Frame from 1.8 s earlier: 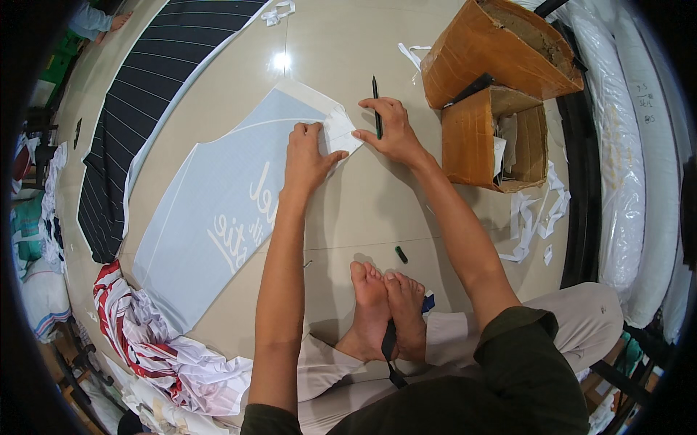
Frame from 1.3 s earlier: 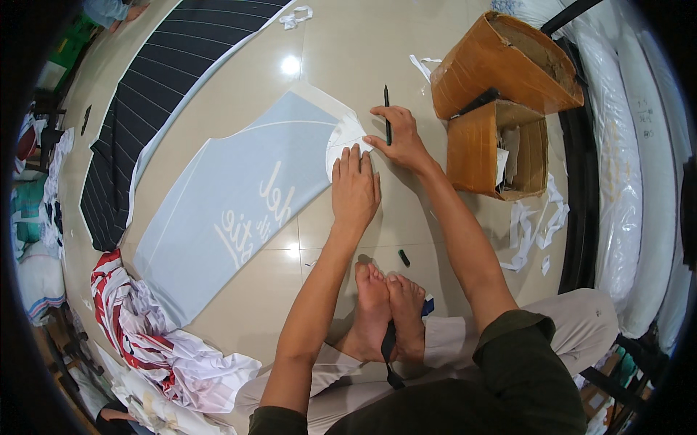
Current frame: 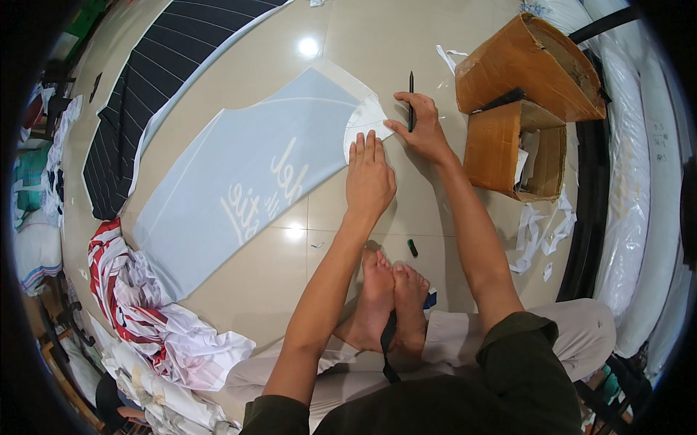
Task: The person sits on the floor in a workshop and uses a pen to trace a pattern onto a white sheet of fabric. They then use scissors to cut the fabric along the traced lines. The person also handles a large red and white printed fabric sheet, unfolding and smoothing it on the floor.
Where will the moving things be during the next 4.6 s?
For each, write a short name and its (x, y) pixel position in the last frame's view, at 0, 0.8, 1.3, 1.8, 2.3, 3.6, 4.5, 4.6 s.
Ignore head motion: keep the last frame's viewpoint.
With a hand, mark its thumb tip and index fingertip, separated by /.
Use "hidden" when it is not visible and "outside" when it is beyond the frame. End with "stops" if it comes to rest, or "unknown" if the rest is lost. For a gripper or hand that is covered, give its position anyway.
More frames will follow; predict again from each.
dark green pen: (411, 101) (431, 93) (379, 97) (352, 127) (349, 132) (440, 77) (449, 142) (449, 142)
white curved paper template: (366, 123) (368, 122) (361, 128) (368, 110) (367, 110) (368, 123) (420, 179) (420, 179)
left hand: (384, 166)/(376, 139) (385, 165)/(378, 139) (387, 167)/(379, 139) (392, 169)/(380, 144) (394, 169)/(381, 144) (390, 164)/(381, 140) (309, 237)/(307, 223) (304, 237)/(301, 223)
right hand: (390, 123)/(401, 98) (411, 98)/(415, 82) (371, 97)/(365, 104) (344, 141)/(351, 143) (343, 146)/(350, 145) (426, 79)/(431, 88) (579, 158)/(577, 157) (576, 164)/(575, 162)

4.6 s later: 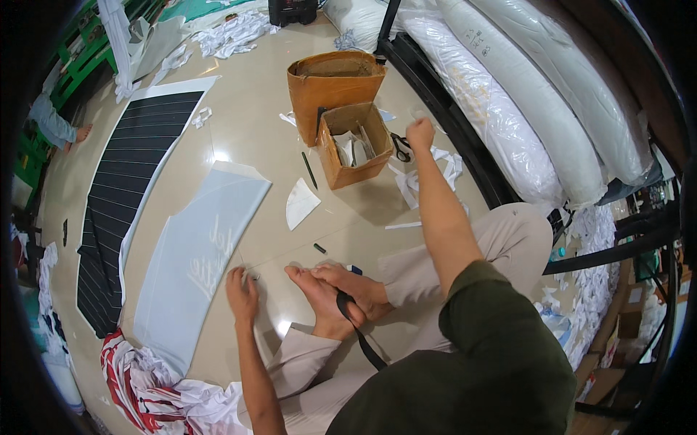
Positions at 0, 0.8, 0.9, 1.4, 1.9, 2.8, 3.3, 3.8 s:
light blue printed fabric panel: (198, 253) (194, 261) (192, 266) (189, 270) (191, 269) (190, 270) (189, 270) hidden
black tailor scissors: (400, 147) (434, 166) (430, 169) (276, 252) (262, 238) (266, 245) (256, 238) (249, 237)
white fabric scrap strip: hidden (449, 154) (450, 159) (337, 284) (336, 271) (336, 245) stops
left hand: (247, 279)/(241, 270) (225, 284)/(208, 273) (225, 286)/(207, 276) (234, 302)/(212, 285) (235, 302)/(213, 285) unknown
right hand: (413, 122)/(415, 121) (445, 149)/(437, 150) (450, 149)/(439, 150) (285, 254)/(300, 265) (265, 241)/(284, 250) (265, 248)/(282, 258) (255, 239)/(271, 250) (248, 239)/(263, 252)

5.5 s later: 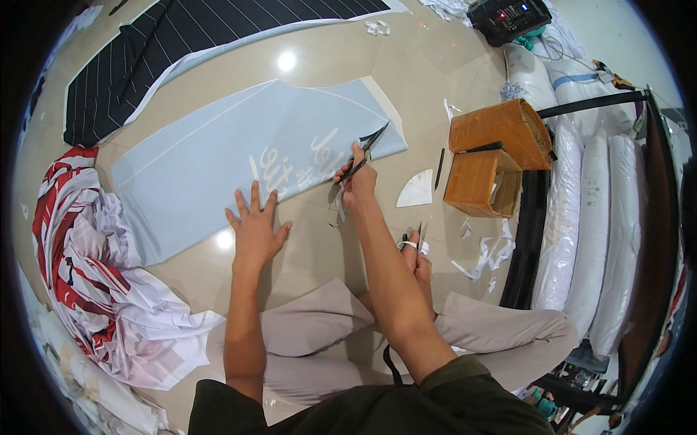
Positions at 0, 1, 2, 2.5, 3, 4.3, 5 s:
light blue printed fabric panel: hidden hidden hidden (241, 154) (331, 212) (507, 395) hidden
black tailor scissors: (362, 154) (362, 142) (368, 131) (397, 180) (406, 197) stops
small light blue fabric wedge: hidden hidden hidden (407, 172) (439, 196) stops
right hand: (356, 142)/(352, 162) (364, 126)/(354, 145) (371, 116)/(357, 131) (382, 187)/(396, 197) (322, 250)/(351, 183) (516, 403)/(520, 399) (461, 348)/(458, 347)

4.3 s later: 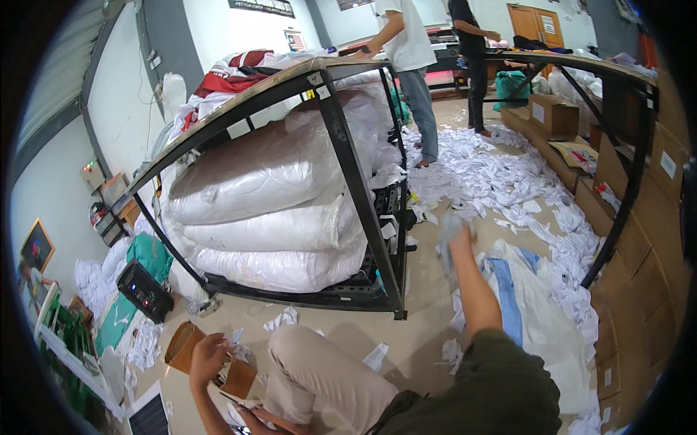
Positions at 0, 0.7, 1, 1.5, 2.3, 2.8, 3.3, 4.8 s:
dark green pen: (220, 410) (220, 410) (220, 410) (220, 410) (220, 410) (205, 406) (163, 421) hidden
white curved paper template: (231, 427) (231, 427) (231, 427) (231, 427) (231, 427) (231, 427) (231, 427) (246, 425)
left hand: (227, 345)/(225, 339) outside outside outside outside outside outside (253, 434)/(245, 433)
right hand: (458, 219)/(452, 214) (378, 360)/(378, 362) (311, 361)/(314, 363) (268, 415)/(255, 414) (236, 427)/(233, 426) (215, 409)/(214, 407) (173, 430)/(169, 427) (237, 398)/(236, 395)

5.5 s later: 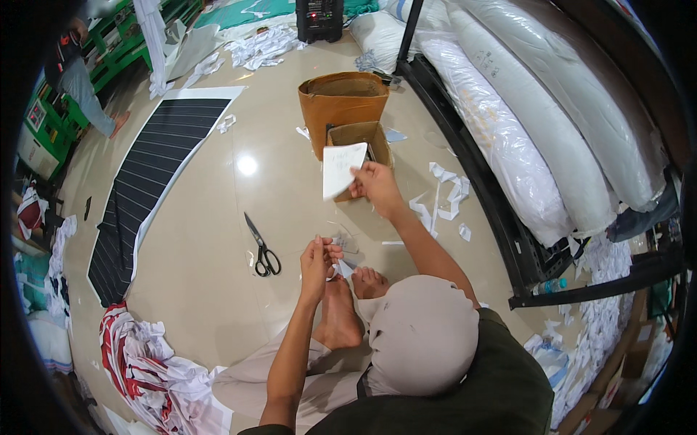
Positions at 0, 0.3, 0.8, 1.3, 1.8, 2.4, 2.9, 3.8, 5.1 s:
white curved paper template: (341, 169) (360, 157) stops
small light blue fabric wedge: (341, 264) (350, 261) (349, 149) (343, 149) hidden hidden hidden hidden hidden
clear plastic template with handwriting: (346, 241) (346, 241) (346, 241) (346, 241) (346, 241) (346, 241) (346, 244) (281, 132) (251, 146)
left hand: (316, 238)/(332, 242) (316, 243)/(329, 243) (294, 264)/(296, 264) (276, 265)/(269, 262) (230, 388)/(222, 385) (267, 428)/outside (269, 429)/outside unknown
right hand: (351, 169)/(350, 176) (346, 234)/(335, 237) (368, 160)/(368, 152) (370, 219)/(372, 219) (344, 151)/(348, 146) (372, 213)/(377, 209) (355, 248)/(357, 241) (283, 149)/(271, 146) (299, 114)/(219, 161)

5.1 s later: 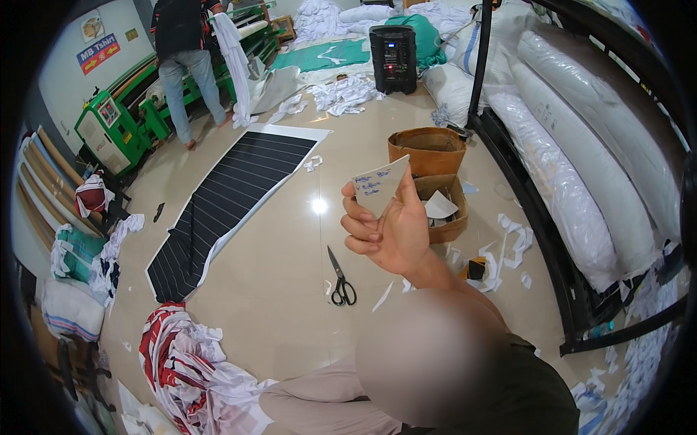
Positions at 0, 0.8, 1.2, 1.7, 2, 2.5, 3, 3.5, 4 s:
clear plastic template with handwriting: (379, 186) (369, 189) (365, 191) (364, 190) (362, 192) stops
right hand: (409, 166)/(348, 193) (399, 169)/(337, 195) (397, 170)/(332, 198) (397, 170)/(332, 197) (395, 171)/(330, 198) stops

